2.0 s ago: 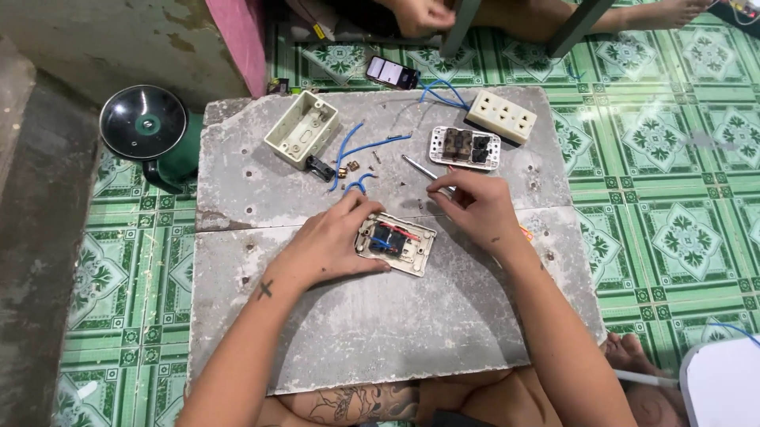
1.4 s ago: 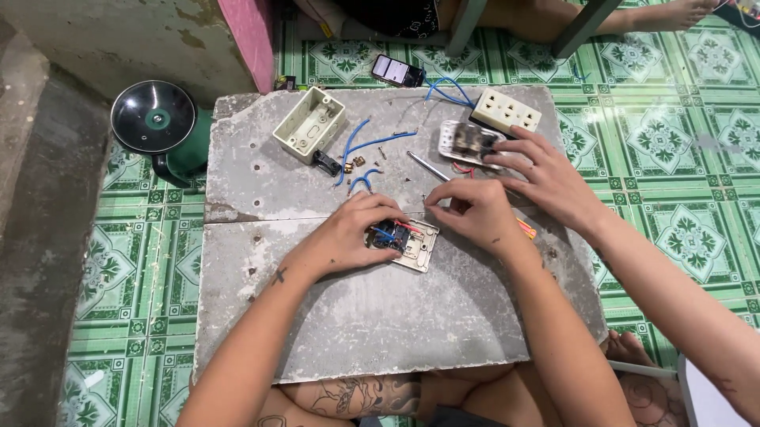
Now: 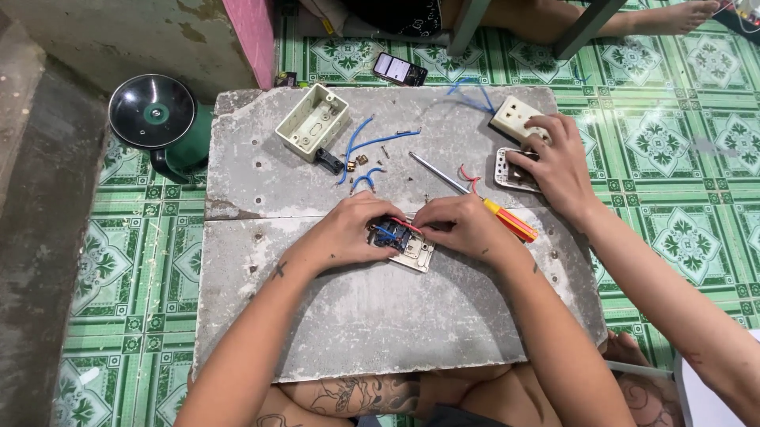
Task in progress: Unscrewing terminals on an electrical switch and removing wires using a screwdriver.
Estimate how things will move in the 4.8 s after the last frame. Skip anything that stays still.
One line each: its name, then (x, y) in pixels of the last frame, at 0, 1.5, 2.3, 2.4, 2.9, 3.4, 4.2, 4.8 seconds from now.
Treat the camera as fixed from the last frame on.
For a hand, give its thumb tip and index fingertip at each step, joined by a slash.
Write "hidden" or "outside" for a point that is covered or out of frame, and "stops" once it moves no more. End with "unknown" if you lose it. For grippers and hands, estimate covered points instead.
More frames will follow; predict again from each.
cream switch plate with red and blue wires: (400, 242) (400, 244) (412, 273) stops
red and yellow screwdriver: (480, 200) (479, 209) (535, 247) (516, 273) (485, 282) (463, 265) (421, 273) (422, 276)
black switch module: (400, 238) (396, 243) (407, 268) (407, 269) stops
left hand: (391, 254)/(400, 218) (388, 258)/(394, 226) (392, 279)/(412, 251) (393, 280)/(414, 253) (393, 283)/(416, 256) (393, 285)/(415, 255) (390, 287)/(407, 255) (390, 289)/(406, 256)
right hand: (515, 155)/(516, 147) (464, 204)/(454, 195) (564, 245)/(605, 235) (540, 269)/(577, 259) (513, 273)/(534, 263) (477, 261)/(531, 214) (465, 256)/(455, 216) (468, 263)/(451, 220)

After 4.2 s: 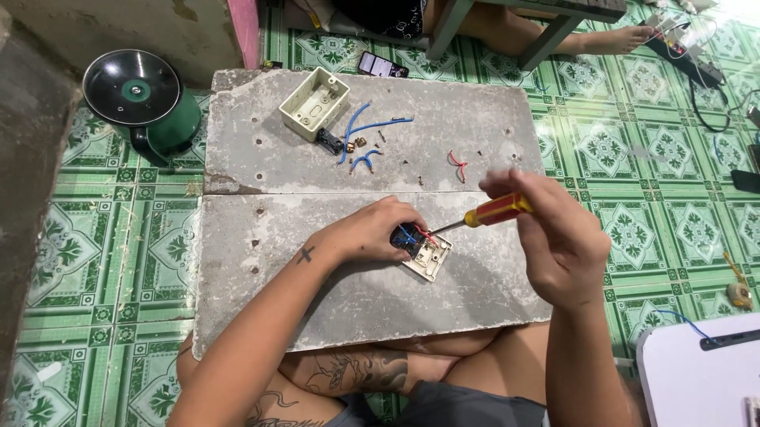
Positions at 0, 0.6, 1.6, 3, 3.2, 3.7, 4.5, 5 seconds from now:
cream switch plate with red and blue wires: (420, 249) (419, 251) (419, 250) (416, 191) (412, 191) (417, 190) (407, 208) (403, 214)
red and yellow screwdriver: (479, 217) (475, 223) (481, 224) (480, 200) stops
black switch module: (414, 243) (413, 245) (413, 244) (414, 189) (410, 189) (412, 186) (407, 199) (405, 205)
left hand: (404, 259)/(418, 231) (403, 262)/(417, 232) (402, 259)/(418, 231) (408, 210)/(410, 172) (404, 208)/(405, 170) (402, 209)/(404, 170) (397, 213)/(405, 176) (400, 220)/(409, 180)
right hand: (506, 210)/(502, 172) (512, 213)/(497, 177) (507, 230)/(518, 187) (431, 219)/(434, 157) (422, 218)/(432, 158) (428, 218)/(438, 162) (416, 216)/(416, 183) (422, 203)/(412, 192)

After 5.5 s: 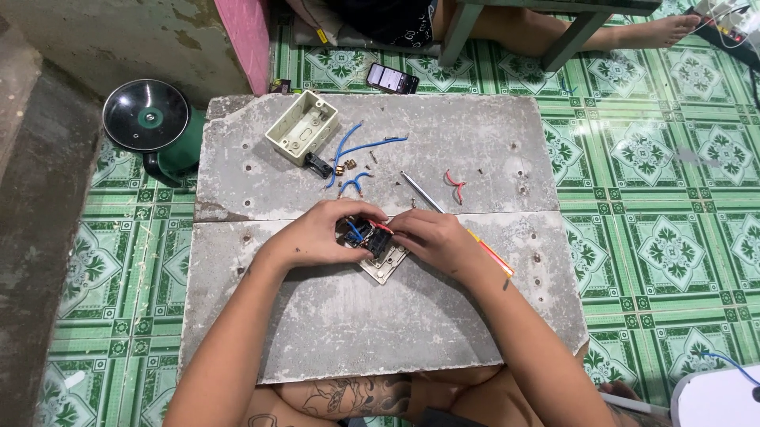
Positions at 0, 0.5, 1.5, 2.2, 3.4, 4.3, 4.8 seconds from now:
left hand: (366, 259)/(383, 219) (368, 267)/(386, 227) (369, 274)/(381, 235) (364, 270)/(381, 228) stops
right hand: (397, 236)/(388, 232) (398, 240)/(389, 244) (403, 251)/(390, 251) (399, 245)/(388, 239) (400, 194)/(397, 182) (395, 242)/(385, 238) (397, 241)/(387, 239)

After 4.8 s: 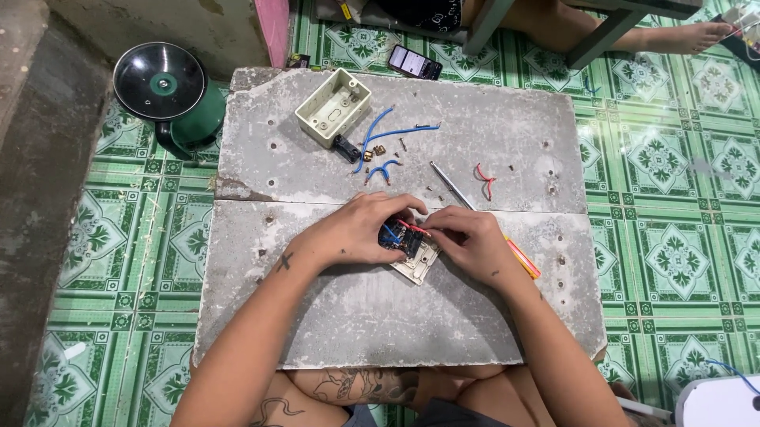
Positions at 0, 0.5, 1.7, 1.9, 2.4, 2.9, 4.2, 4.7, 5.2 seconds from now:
cream switch plate with red and blue wires: (410, 248) (409, 248) (413, 250) (411, 248) (405, 231) (406, 230) (411, 227) stops
black switch module: (411, 244) (411, 244) (416, 245) (421, 245) (420, 237) (412, 230) (418, 185) (405, 178) (419, 189)
left hand: (395, 256)/(418, 214) (398, 256)/(419, 214) (396, 258)/(425, 203) (390, 259)/(421, 204) (393, 247)/(411, 195) (389, 245)/(409, 198) (413, 200)/(417, 181) (398, 196)/(403, 173) (410, 202)/(416, 185)
right hand: (433, 234)/(423, 231) (433, 236)/(425, 231) (418, 262)/(419, 227) (426, 260)/(424, 226) (424, 256)/(425, 224) (415, 249)/(417, 218) (435, 250)/(432, 239) (420, 259)/(419, 251) (415, 244)/(414, 236)

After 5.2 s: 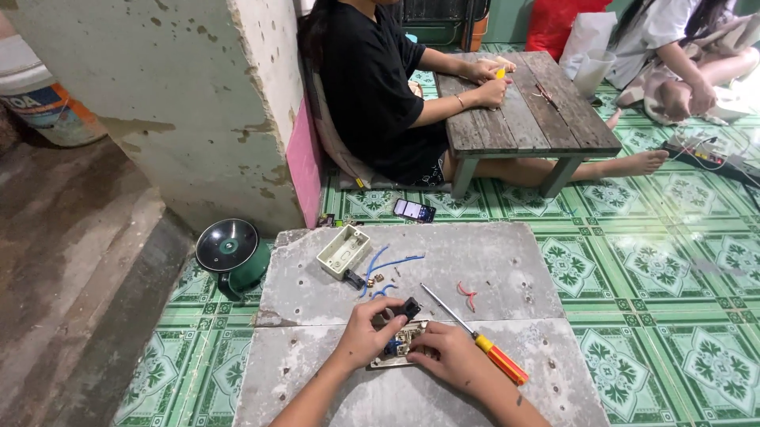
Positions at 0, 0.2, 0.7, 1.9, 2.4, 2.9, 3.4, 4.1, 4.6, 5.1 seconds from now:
black switch module: (407, 310) (403, 306) (382, 281) (413, 296) (418, 301) (417, 301) (418, 296) (412, 292) (415, 301) (414, 298)
left hand: (402, 321)/(405, 307) (397, 319)/(401, 304) (380, 295)/(381, 282) (405, 303)/(407, 291) (407, 301)/(411, 294) (408, 305)/(412, 293) (414, 311)/(413, 290) (402, 289)/(409, 282) stops
right hand: (413, 359)/(412, 351) (408, 354)/(414, 352) (415, 343)/(414, 339) (440, 293)/(442, 284) (431, 301)/(431, 295) (438, 293)/(433, 280) (427, 304)/(430, 296) (437, 293)/(436, 285) (430, 301)/(428, 295) (428, 304)/(427, 288)

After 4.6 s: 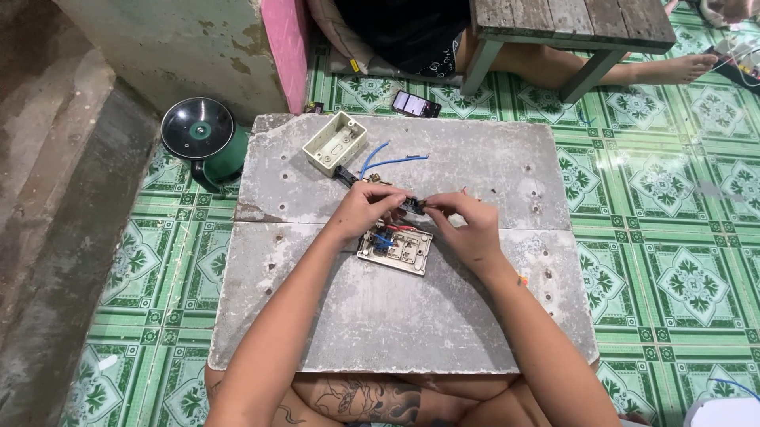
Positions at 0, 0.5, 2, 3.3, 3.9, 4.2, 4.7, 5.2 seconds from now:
cream switch plate with red and blue wires: (394, 249) (394, 249) (394, 249) (388, 233) (395, 237) stops
black switch module: (412, 205) (411, 202) (427, 218) (402, 234) (415, 239) (414, 245) (416, 242) (411, 238)
left hand: (402, 198)/(408, 195) (401, 197)/(408, 190) (384, 270)/(384, 221) (384, 258)/(369, 202) (388, 265)/(376, 209) stops
right hand: (430, 206)/(429, 200) (427, 209)/(429, 192) (430, 236)/(440, 219) (398, 251)/(397, 223) (400, 254)/(401, 226) (402, 257)/(401, 230) (404, 259)/(401, 227) (395, 256)/(407, 225)

